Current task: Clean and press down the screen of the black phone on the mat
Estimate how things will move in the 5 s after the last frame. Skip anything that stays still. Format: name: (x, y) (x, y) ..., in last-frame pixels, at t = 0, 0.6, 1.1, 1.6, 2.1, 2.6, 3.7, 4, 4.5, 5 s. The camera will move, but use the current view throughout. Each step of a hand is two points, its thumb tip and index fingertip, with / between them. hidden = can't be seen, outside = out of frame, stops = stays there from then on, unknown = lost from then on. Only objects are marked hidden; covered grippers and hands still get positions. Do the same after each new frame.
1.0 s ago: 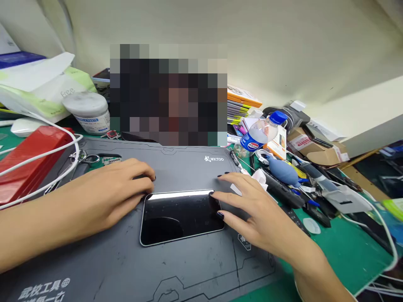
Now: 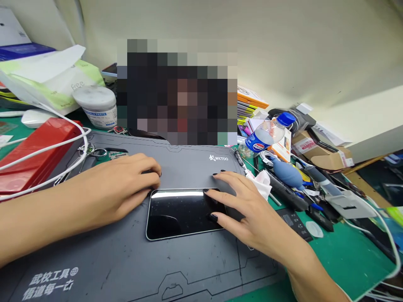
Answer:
left hand: (147, 184)/(152, 193) (145, 184)/(150, 193) (143, 185)/(153, 192) (140, 214)/(161, 192) (141, 226)/(161, 193) (138, 220)/(158, 198) (140, 222)/(157, 200) (142, 222)/(157, 200) stops
right hand: (214, 206)/(205, 196) (208, 207)/(201, 197) (230, 192)/(233, 179) (258, 181)/(242, 187) (259, 176)/(242, 187) (265, 172)/(251, 183) (263, 183)/(240, 186) (264, 183)/(241, 186) (260, 174)/(248, 185) (259, 174)/(247, 184)

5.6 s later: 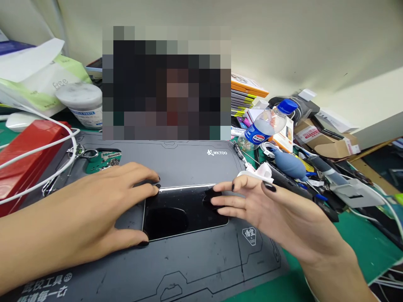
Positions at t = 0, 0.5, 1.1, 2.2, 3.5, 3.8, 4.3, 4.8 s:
right hand: (268, 175)/(244, 187) (265, 186)/(241, 187) (249, 191)/(237, 190) (259, 187)/(242, 190) (264, 170)/(249, 181) (267, 170)/(250, 180) (272, 168)/(252, 179) (280, 164)/(258, 176)

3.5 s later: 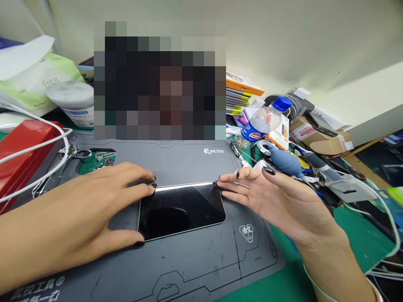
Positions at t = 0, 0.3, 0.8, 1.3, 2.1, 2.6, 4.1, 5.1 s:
clear black-edged screen protector: (182, 211) (183, 209) (186, 206) (188, 205) (171, 174) (161, 155) (162, 149) (161, 143)
right hand: (258, 166)/(244, 177) (261, 165)/(245, 176) (266, 163)/(247, 175) (273, 159)/(252, 172) (265, 174)/(248, 180) (262, 180)/(244, 187) (247, 178)/(241, 180) (250, 181)/(240, 186)

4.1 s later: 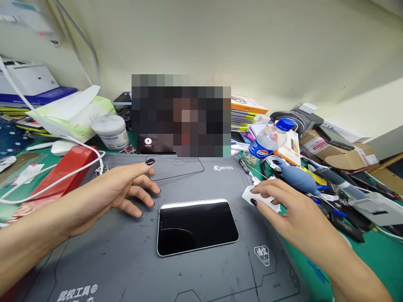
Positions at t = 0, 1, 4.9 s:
left hand: (152, 166)/(155, 176) (151, 153)/(153, 166) unknown
right hand: (257, 196)/(251, 198) (261, 199)/(251, 204) (251, 206)/(241, 201)

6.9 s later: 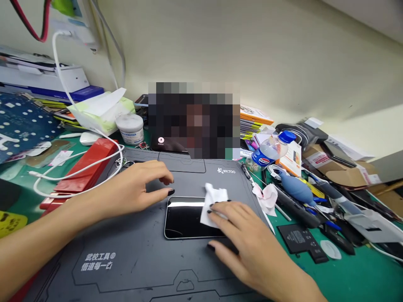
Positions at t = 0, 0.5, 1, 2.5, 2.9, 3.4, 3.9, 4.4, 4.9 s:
white cleaning wipe: (214, 206) (215, 213) (219, 206) (230, 221) (226, 206) (224, 210) (216, 218) (182, 213) (176, 213)
left hand: (167, 183)/(168, 186) (167, 181)/(170, 187) (164, 179)/(171, 184) (161, 191)/(168, 192) (163, 194)/(168, 193) (161, 194)/(169, 194) (153, 188)/(161, 200) (152, 190)/(158, 202) (152, 188)/(158, 202)
right hand: (212, 232)/(205, 222) (212, 239)/(206, 227) (216, 230)/(210, 221) (232, 217)/(224, 224) (237, 212)/(221, 212) (239, 212)/(219, 219) (217, 233)/(205, 230) (171, 265)/(167, 221) (172, 239)/(162, 220)

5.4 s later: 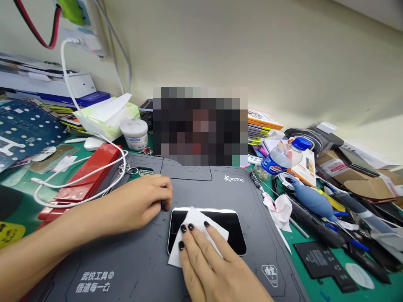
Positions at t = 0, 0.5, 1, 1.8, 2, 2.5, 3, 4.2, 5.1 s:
white cleaning wipe: (197, 237) (208, 228) (196, 230) (190, 225) (206, 237) (209, 238) (203, 243) (199, 226) (218, 228)
left hand: (156, 200)/(163, 213) (157, 201)/(166, 211) (159, 201)/(165, 211) (165, 205)/(167, 211) (165, 205)/(168, 211) (164, 201)/(169, 209) (165, 200)/(169, 208) (165, 202)/(171, 207) (165, 206)/(171, 208)
right hand: (187, 270)/(175, 249) (177, 276)/(188, 229) (176, 260)/(181, 230) (180, 251)/(173, 227) (190, 260)/(178, 240) (193, 269)/(182, 244) (186, 284)/(175, 249) (172, 281)/(175, 233) (176, 287)/(193, 230)

